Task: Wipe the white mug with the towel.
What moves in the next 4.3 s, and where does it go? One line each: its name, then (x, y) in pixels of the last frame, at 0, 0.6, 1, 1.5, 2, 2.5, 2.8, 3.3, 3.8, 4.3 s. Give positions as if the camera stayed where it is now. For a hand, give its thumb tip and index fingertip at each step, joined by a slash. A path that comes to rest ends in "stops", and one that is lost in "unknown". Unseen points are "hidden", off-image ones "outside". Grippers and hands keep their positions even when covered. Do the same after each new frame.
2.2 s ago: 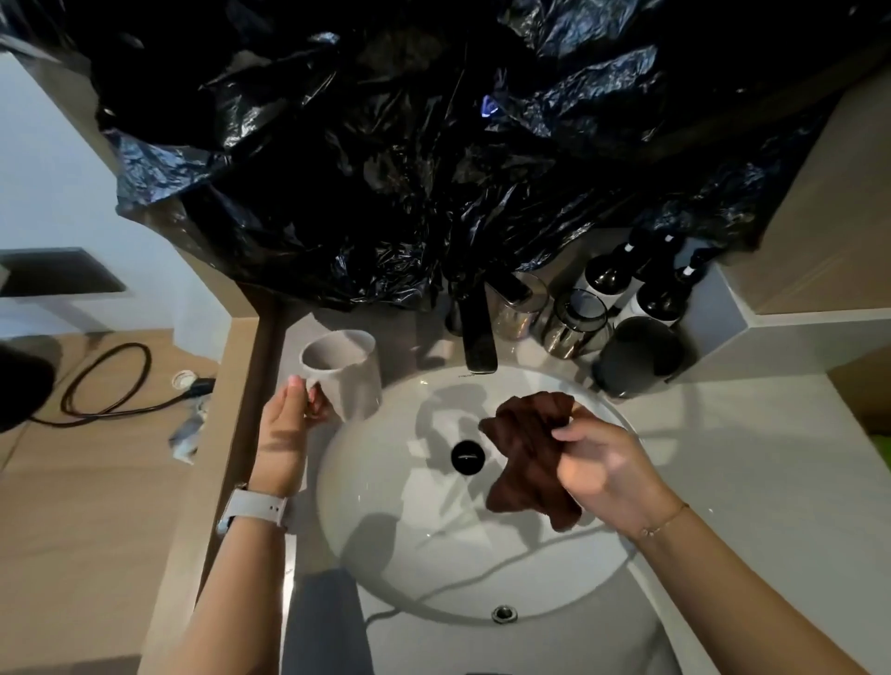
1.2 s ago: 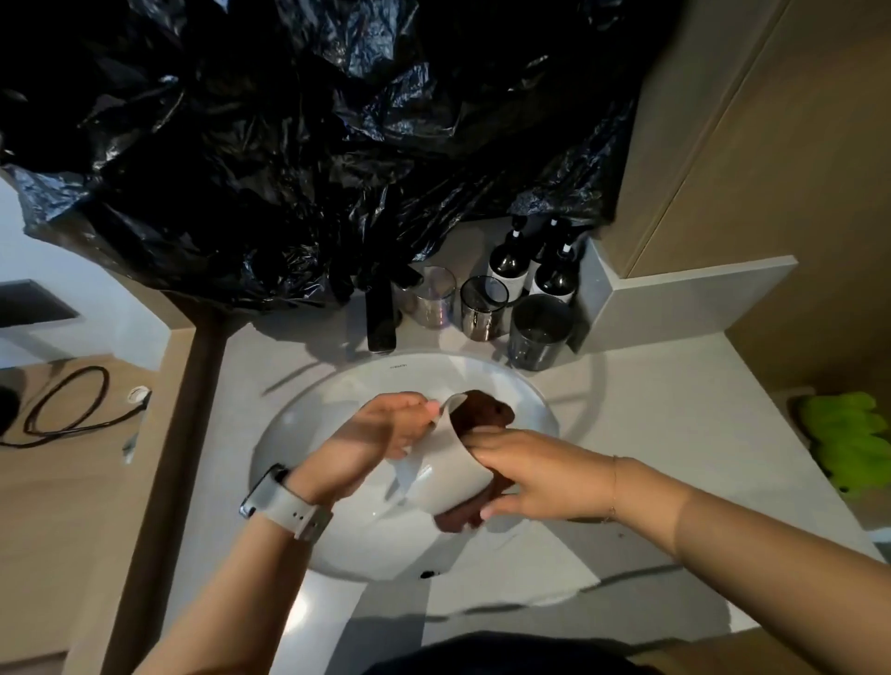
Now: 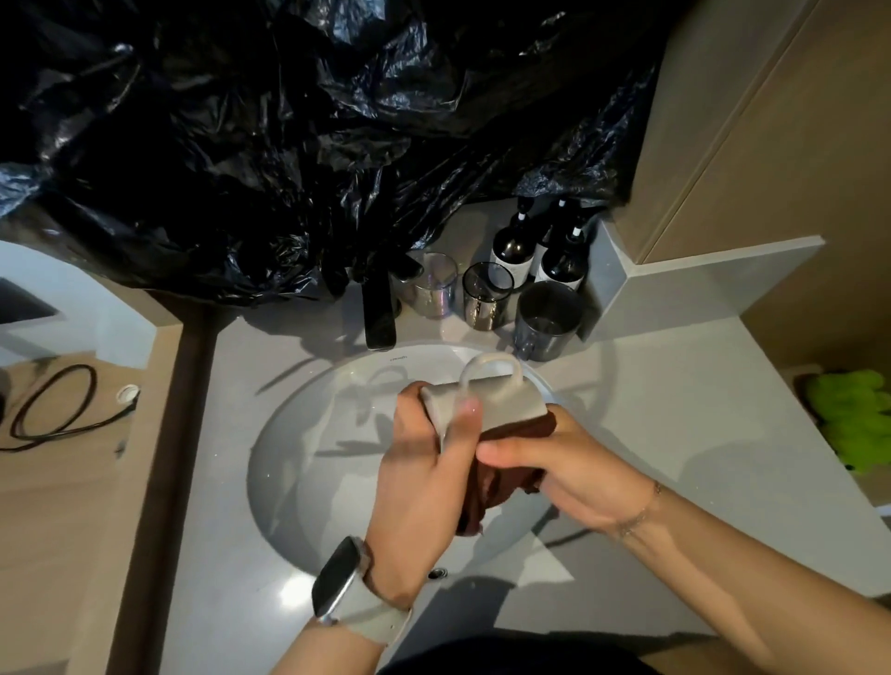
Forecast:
white mug: (484, 401) (485, 440) (472, 426) (477, 456) (473, 455) (469, 438) (459, 470) (473, 470) (468, 437) (450, 451)
brown towel: (496, 480) (472, 520) (503, 501) (473, 542) (454, 543) (481, 520) (458, 559) (524, 480) (473, 511) (500, 480)
left hand: (464, 391)/(452, 387) (434, 401)/(477, 420) (447, 439)/(459, 424) (440, 413)/(488, 443) (434, 413)/(488, 452) (454, 440)/(456, 434) (439, 433)/(481, 464) (439, 422)/(471, 460) (435, 427)/(471, 440) (418, 424)/(459, 459)
right hand: (470, 463)/(463, 438) (465, 503)/(460, 468) (468, 453)/(453, 446) (465, 515)/(464, 493) (452, 513)/(451, 488) (464, 466)/(450, 463) (440, 529)/(435, 498) (464, 534)/(460, 507) (459, 446)/(445, 451) (477, 491)/(473, 465)

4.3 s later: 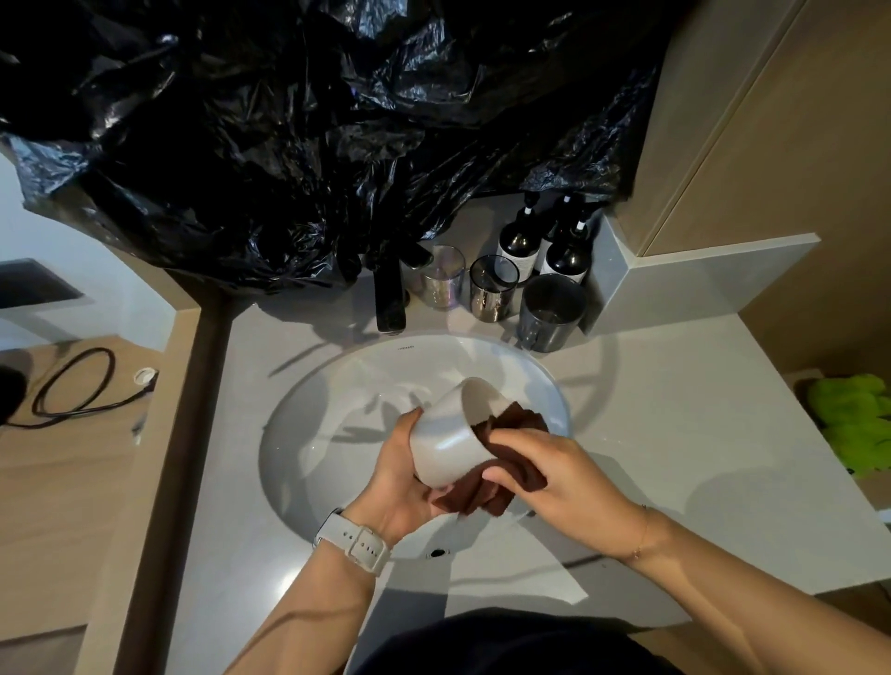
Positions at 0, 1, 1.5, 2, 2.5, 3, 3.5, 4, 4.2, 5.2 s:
white mug: (455, 431) (437, 417) (419, 401) (429, 427) (458, 469) (435, 438) (437, 432) (438, 427) (431, 415) (445, 419)
brown towel: (504, 452) (502, 407) (484, 404) (481, 373) (457, 404) (509, 491) (487, 413) (502, 418) (528, 414) (473, 404)
left hand: (426, 404)/(464, 440) (432, 418)/(486, 422) (382, 385)/(452, 395) (396, 389)/(442, 410) (446, 409)/(476, 471) (399, 404)/(441, 418) (414, 387)/(445, 404) (413, 387)/(449, 409) (399, 388)/(437, 411) (413, 381)/(458, 403)
right hand: (482, 461)/(478, 439) (487, 400)/(495, 362) (470, 412)/(483, 378) (457, 402)/(462, 342) (443, 425)/(446, 391) (453, 424)/(469, 427) (448, 395)/(467, 394) (469, 407)/(475, 386) (514, 400)/(517, 367) (436, 414)/(444, 409)

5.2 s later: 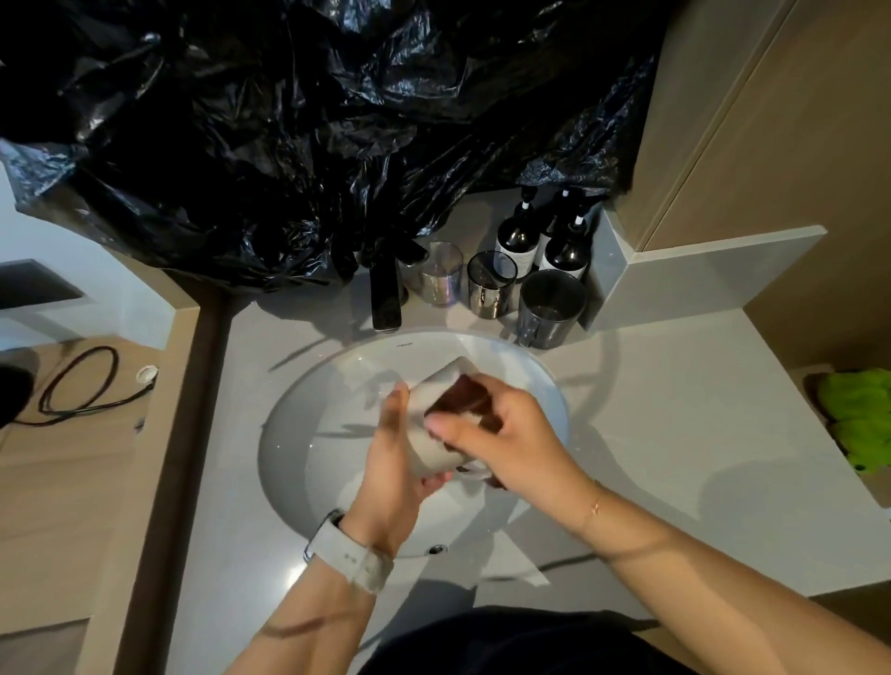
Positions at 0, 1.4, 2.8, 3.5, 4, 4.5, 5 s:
white mug: (440, 418) (445, 399) (418, 407) (426, 410) (418, 395) (423, 394) (414, 402)
brown towel: (466, 404) (491, 416) (458, 400) (462, 429) (472, 430) (477, 431) (449, 407)
left hand: (408, 380)/(454, 402) (402, 383)/(437, 379) (410, 397)/(427, 390) (425, 399)/(444, 404) (441, 406)/(437, 409) (442, 405)/(442, 405) (401, 377)/(403, 380)
right hand: (429, 414)/(437, 409) (506, 360)/(492, 373) (422, 407)/(434, 369) (425, 411)/(464, 371) (438, 348)/(432, 376) (449, 358)/(439, 368) (408, 422)/(438, 358)

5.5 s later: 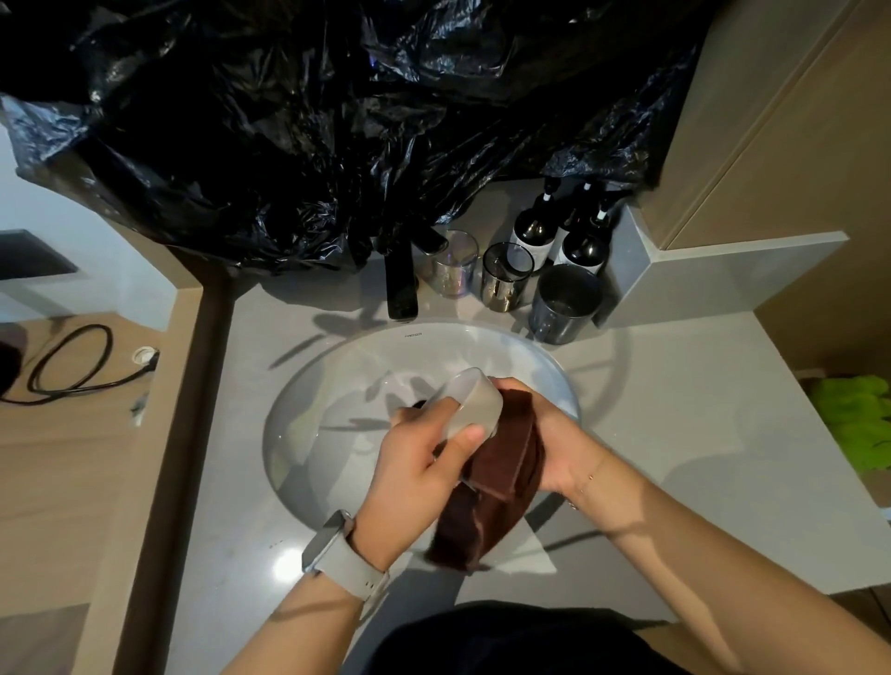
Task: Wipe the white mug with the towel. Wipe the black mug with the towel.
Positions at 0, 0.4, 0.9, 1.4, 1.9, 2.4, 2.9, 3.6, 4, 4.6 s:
white mug: (468, 408) (487, 399) (497, 392) (496, 374) (490, 405) (482, 404) (481, 368) (677, 385) (687, 375) (671, 385)
brown towel: (497, 470) (513, 455) (524, 441) (570, 385) (524, 423) (517, 420) (614, 440) (828, 408) (837, 397) (767, 326)
left hand: (478, 418)/(479, 409) (491, 405)/(472, 372) (470, 388)/(452, 413) (464, 388)/(432, 418) (458, 409)/(427, 437) (451, 405)/(418, 435) (450, 377)/(432, 415) (653, 409)/(645, 440) (690, 427)/(682, 439) (554, 331)/(558, 348)
right hand: (473, 386)/(448, 415) (516, 372)/(464, 391) (532, 366)/(486, 375) (600, 344)/(551, 333) (484, 377)/(502, 367) (466, 380)/(485, 374) (601, 395)/(600, 405) (843, 368)/(820, 359) (843, 350)/(830, 352) (744, 266)/(736, 285)

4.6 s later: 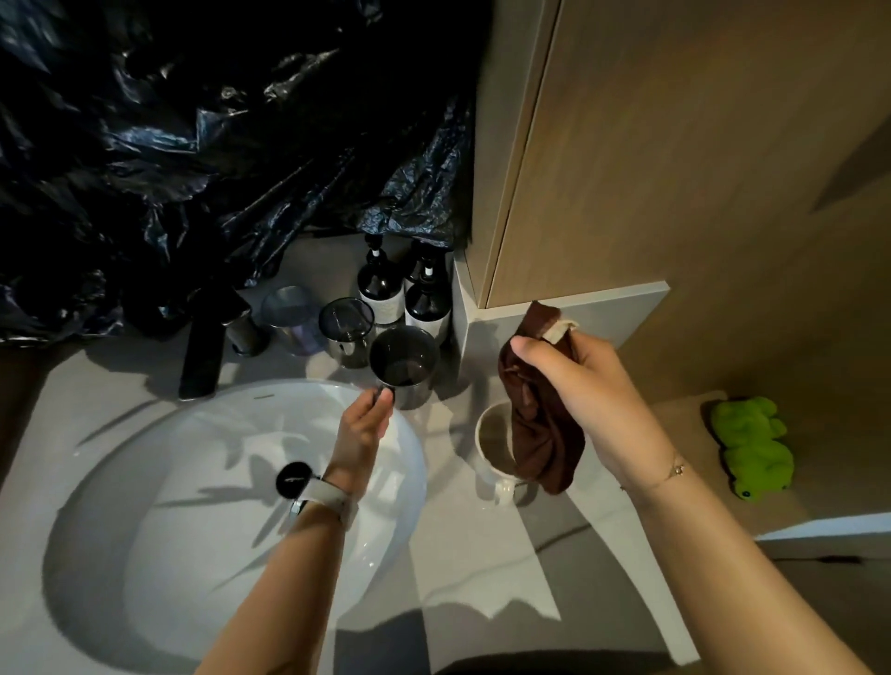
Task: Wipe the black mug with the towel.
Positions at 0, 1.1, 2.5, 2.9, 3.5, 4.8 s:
brown towel: (540, 404) (223, 508) (127, 573) (148, 576) (152, 607) (148, 596)
black mug: (404, 365) (159, 520) (150, 514) (169, 521) (156, 563) (160, 525)
left hand: (388, 394)/(388, 415) (170, 481)/(98, 498) (116, 485)/(156, 524) (111, 499)/(161, 524) (157, 529)/(154, 565) (136, 501)/(210, 519)
right hand: (514, 339)/(512, 358) (195, 564)/(208, 508) (76, 605)/(101, 567) (90, 615)/(121, 573) (84, 668)/(148, 629) (113, 599)/(124, 568)

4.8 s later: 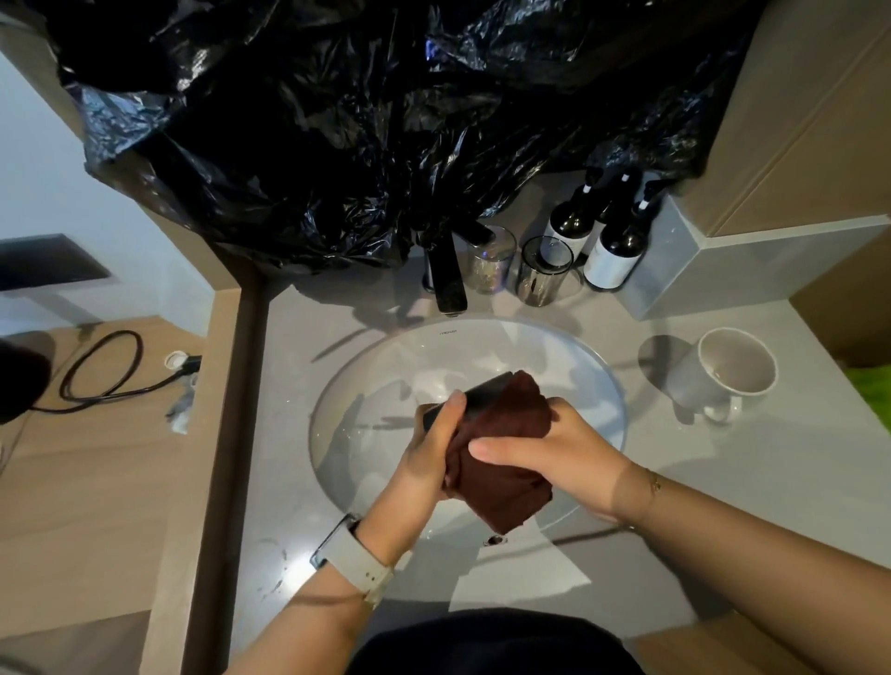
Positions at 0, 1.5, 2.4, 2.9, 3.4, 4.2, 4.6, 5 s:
brown towel: (501, 452) (539, 413) (524, 430) (537, 413) (516, 407) (506, 403) (545, 460) (532, 420)
black mug: (466, 408) (458, 382) (436, 388) (461, 405) (474, 457) (461, 440) (465, 432) (476, 439)
left hand: (481, 376)/(485, 412) (412, 370)/(471, 366) (396, 367)/(442, 378) (439, 375)/(444, 365) (481, 401)/(485, 443) (449, 389)/(476, 435) (447, 388)/(470, 410) (467, 389)/(476, 418)
right hand: (474, 452)/(472, 431) (566, 388)/(501, 374) (524, 424)/(522, 402) (504, 406)/(508, 386) (505, 425)/(497, 400) (491, 411)/(499, 405) (500, 415)/(500, 416) (518, 425)/(517, 422)

